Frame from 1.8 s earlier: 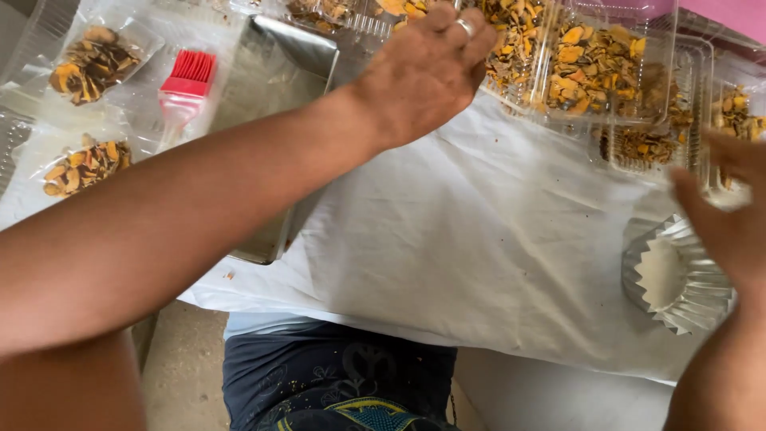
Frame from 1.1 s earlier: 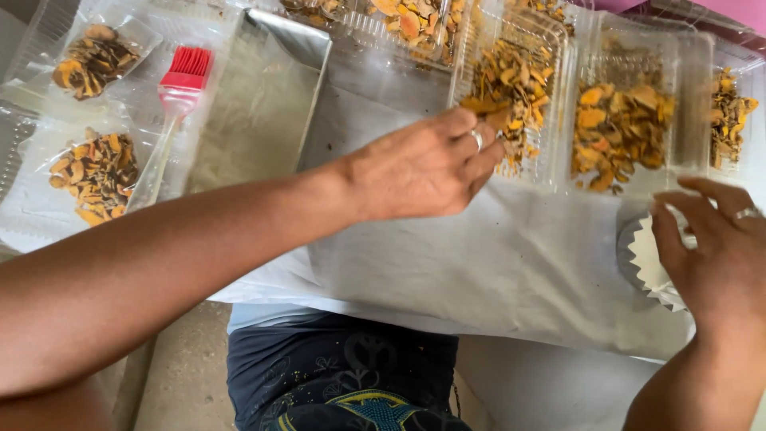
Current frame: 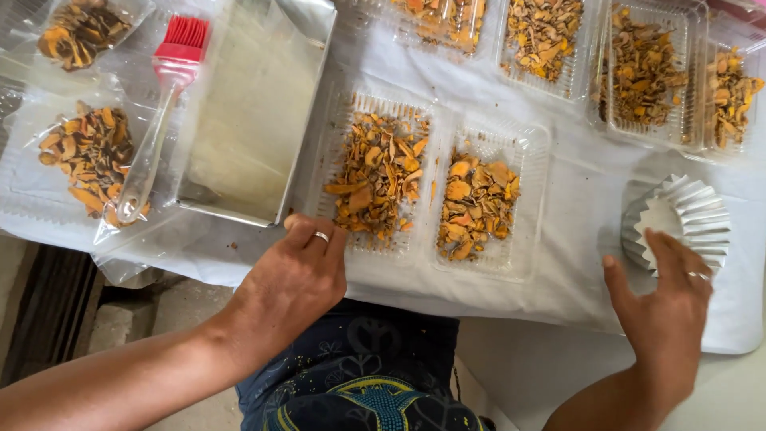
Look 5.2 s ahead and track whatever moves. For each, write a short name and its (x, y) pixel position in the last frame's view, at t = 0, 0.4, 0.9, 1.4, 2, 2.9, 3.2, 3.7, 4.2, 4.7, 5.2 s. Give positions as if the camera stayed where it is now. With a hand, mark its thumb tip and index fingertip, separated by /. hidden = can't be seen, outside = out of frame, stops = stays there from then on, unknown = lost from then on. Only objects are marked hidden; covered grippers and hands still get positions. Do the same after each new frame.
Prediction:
red silicone brush with clear handle: (158, 120) (158, 120) (158, 120) (170, 110) (362, 202) (482, 216) (498, 232) (537, 253) (460, 241) (422, 241) (427, 258)
fluted metal tart mold: (676, 227) (625, 230) (580, 230) (583, 220) (594, 226) stops
dried turmeric slice: hidden hidden hidden hidden hidden (576, 171) (569, 169) (564, 178) (606, 207) hidden hidden
left hand: (305, 250)/(317, 233) (313, 260)/(318, 229) (107, 170)/(105, 195) (165, 150)/(138, 107) (291, 314)/(313, 237) (507, 231)/(496, 190) (488, 252)/(492, 238) (527, 279)/(520, 259) (479, 258)/(467, 223) (438, 249)/(433, 216) (459, 268)/(443, 238)
right hand: (614, 260)/(653, 234) (597, 252)/(590, 236) (560, 246)/(565, 237) (565, 213)/(573, 202) (521, 185)/(494, 152) (586, 183)/(591, 171) (583, 185)/(580, 174) (583, 196)/(581, 184) (617, 221)/(619, 216) (508, 185)/(489, 168) (522, 184)/(516, 182)

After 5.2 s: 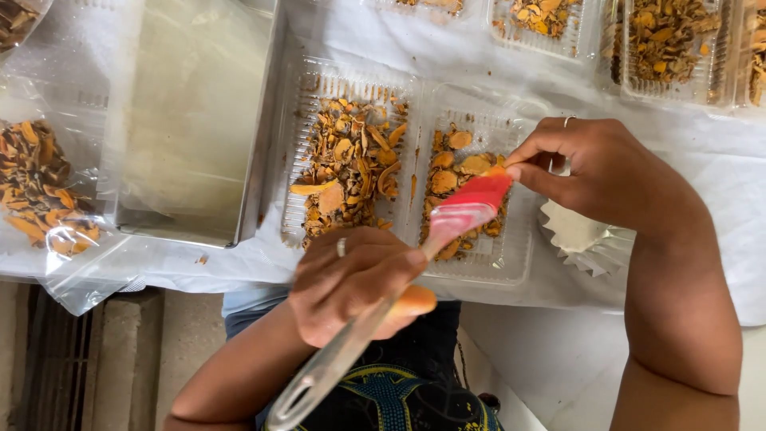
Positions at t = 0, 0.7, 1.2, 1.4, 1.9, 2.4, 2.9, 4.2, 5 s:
red silicone brush with clear handle: (395, 290) (366, 295) (327, 278) (346, 276) (397, 269) (341, 272) (317, 278) (354, 304) (361, 266)
dried turmeric slice: (494, 172) (601, 224) hidden hidden hidden hidden hidden hidden hidden
dried turmeric slice: hidden hidden (473, 161) (482, 153) (515, 185) hidden hidden hidden hidden
dried turmeric slice: hidden hidden hidden hidden hidden hidden (460, 177) (590, 201) hidden
left hand: (433, 298)/(414, 265) (403, 292)/(385, 265) (358, 271)/(334, 259) (380, 267)/(359, 254) (428, 263)/(416, 247) (368, 268)/(355, 250) (340, 274)/(326, 256) (377, 303)/(367, 279) (377, 272)/(368, 252)
right hand: (515, 172)/(508, 168) (617, 222)/(618, 205) (479, 178)/(484, 175) (508, 166)/(501, 164) (536, 187)/(534, 186) (573, 183)/(583, 183) (458, 192)/(462, 188) (587, 198)/(596, 182) (506, 184)/(491, 159)

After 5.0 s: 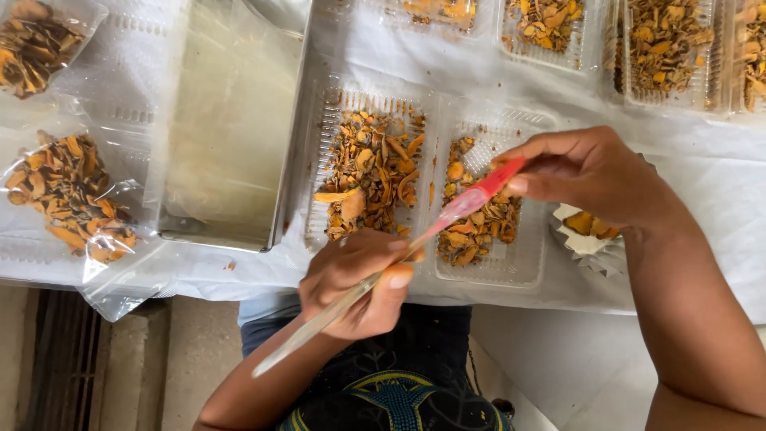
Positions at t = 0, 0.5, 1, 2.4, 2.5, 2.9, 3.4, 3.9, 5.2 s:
red silicone brush with clear handle: (393, 262) (398, 307) (366, 295) (381, 284) (374, 279) (374, 287) (366, 283) (372, 283) (419, 281)
dried turmeric slice: (507, 186) (567, 213) hidden hidden hidden hidden hidden hidden hidden
dried turmeric slice: hidden hidden hidden (585, 197) (609, 217) hidden hidden hidden hidden
dried turmeric slice: hidden hidden hidden hidden hidden hidden hidden (478, 205) (514, 187)
left hand: (407, 268)/(399, 249) (425, 291)/(420, 284) (370, 314)/(362, 289) (402, 281)/(395, 269) (396, 274)/(387, 259) (396, 283)/(386, 264) (386, 283)/(378, 267) (390, 283)/(384, 265) (428, 284)/(429, 286)
right hand: (518, 187)/(503, 164) (580, 226)/(561, 199) (514, 176)/(502, 145) (593, 202)/(586, 184) (614, 224)/(609, 211) (529, 201)/(518, 184) (501, 192)/(496, 190) (482, 212)/(484, 206) (530, 202)/(524, 185)

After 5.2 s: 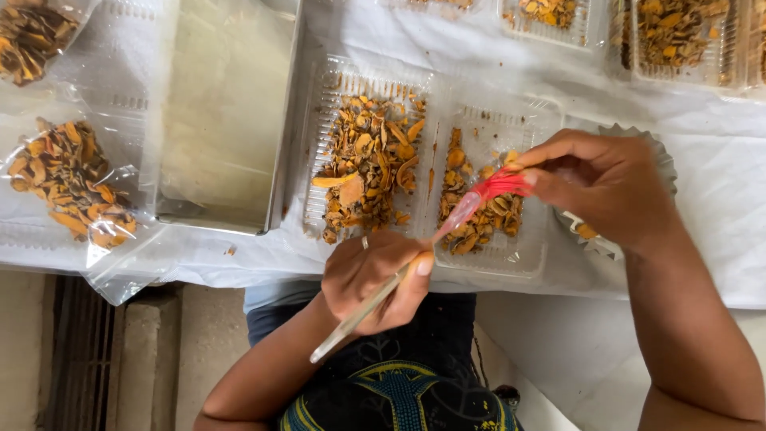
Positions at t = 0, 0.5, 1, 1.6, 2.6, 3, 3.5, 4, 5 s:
red silicone brush with clear handle: (413, 260) (379, 268) (386, 285) (389, 285) (373, 260) (362, 284) (394, 278) (360, 279) (401, 288)
dried turmeric slice: (513, 165) (595, 193) hidden hidden hidden hidden hidden hidden hidden
long dried turmeric slice: hidden hidden (487, 202) (518, 200) hidden hidden hidden hidden hidden
dried turmeric slice: hidden hidden hidden hidden hidden (466, 217) (495, 214) hidden hidden
left hand: (422, 263)/(423, 264) (395, 267)/(387, 253) (406, 283)/(400, 272) (413, 278)/(407, 267) (391, 267)/(374, 253) (387, 281)/(377, 270) (407, 274)/(408, 274) (380, 275)/(367, 262) (417, 276)/(412, 277)
right hand: (530, 180)/(524, 163) (597, 180)/(609, 176) (494, 216)/(498, 199) (533, 221)/(541, 210) (554, 225)/(573, 203) (482, 227)/(481, 221) (509, 221)/(512, 215) (530, 228)/(536, 208) (516, 218)/(514, 208)

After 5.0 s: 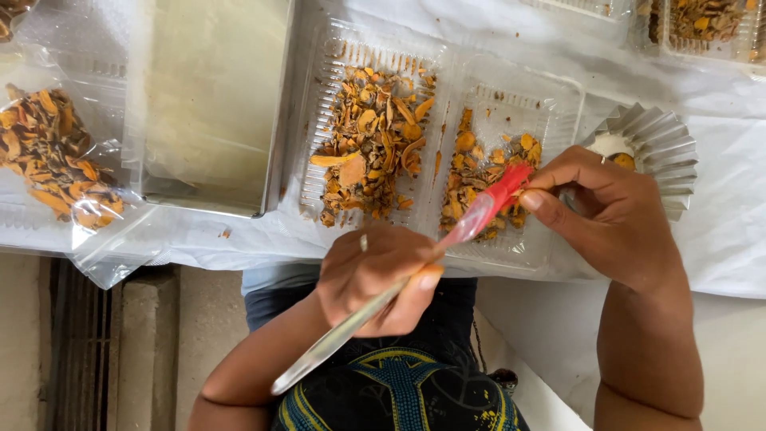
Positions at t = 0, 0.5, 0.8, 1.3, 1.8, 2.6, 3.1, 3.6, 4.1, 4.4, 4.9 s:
red silicone brush with clear handle: (409, 275) (365, 257) (368, 264) (400, 277) (358, 264) (341, 253) (352, 250) (398, 295) (373, 262) (378, 270) (373, 275)
dried turmeric slice: (522, 192) (618, 178) hidden hidden hidden hidden hidden hidden hidden hidden hidden
dried turmeric slice: hidden hidden (470, 228) (504, 204) (620, 191) hidden hidden hidden hidden hidden hidden
dried turmeric slice: hidden hidden hidden hidden hidden (470, 147) (471, 140) (506, 141) (662, 160) hidden hidden
left hand: (427, 263)/(421, 264) (392, 248)/(379, 235) (393, 257)/(380, 246) (416, 261)/(412, 266) (379, 259)/(366, 245) (367, 246)/(352, 236) (376, 246)/(360, 236) (431, 266)/(423, 264) (398, 259)/(384, 243) (400, 265)/(387, 250) (399, 266)/(386, 256)
right hand: (531, 202)/(528, 191) (612, 187)/(623, 177) (481, 241)/(477, 220) (512, 214)/(508, 210) (621, 196)/(637, 185) (483, 153)/(485, 145) (475, 151)/(471, 139) (515, 151)/(518, 139) (660, 171)/(670, 163) (565, 197)/(584, 172) (515, 185)/(516, 174)

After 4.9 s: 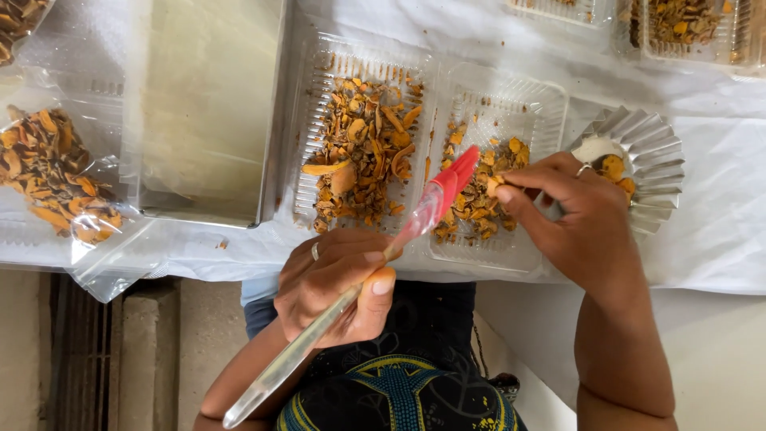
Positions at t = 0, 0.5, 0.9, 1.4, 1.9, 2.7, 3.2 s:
red silicone brush with clear handle: (363, 283) (397, 274) (359, 264) (363, 276) (379, 296) (394, 298) (368, 285)
dried turmeric slice: (494, 186) (520, 176) (619, 187) hidden hidden hidden hidden
dried turmeric slice: hidden hidden hidden (485, 200) (505, 189) (647, 184) hidden
left hand: (387, 274)/(375, 264) (413, 274)/(410, 263) (387, 255)/(375, 245) (390, 267)/(379, 254) (397, 291)/(394, 291) (423, 279)/(411, 275) (394, 272)/(383, 261)
right hand: (503, 191)/(504, 181) (525, 189)/(520, 175) (629, 188)/(643, 174) (490, 213)/(494, 190) (514, 193)/(517, 199) (649, 186)/(670, 192) (466, 244)/(495, 152)

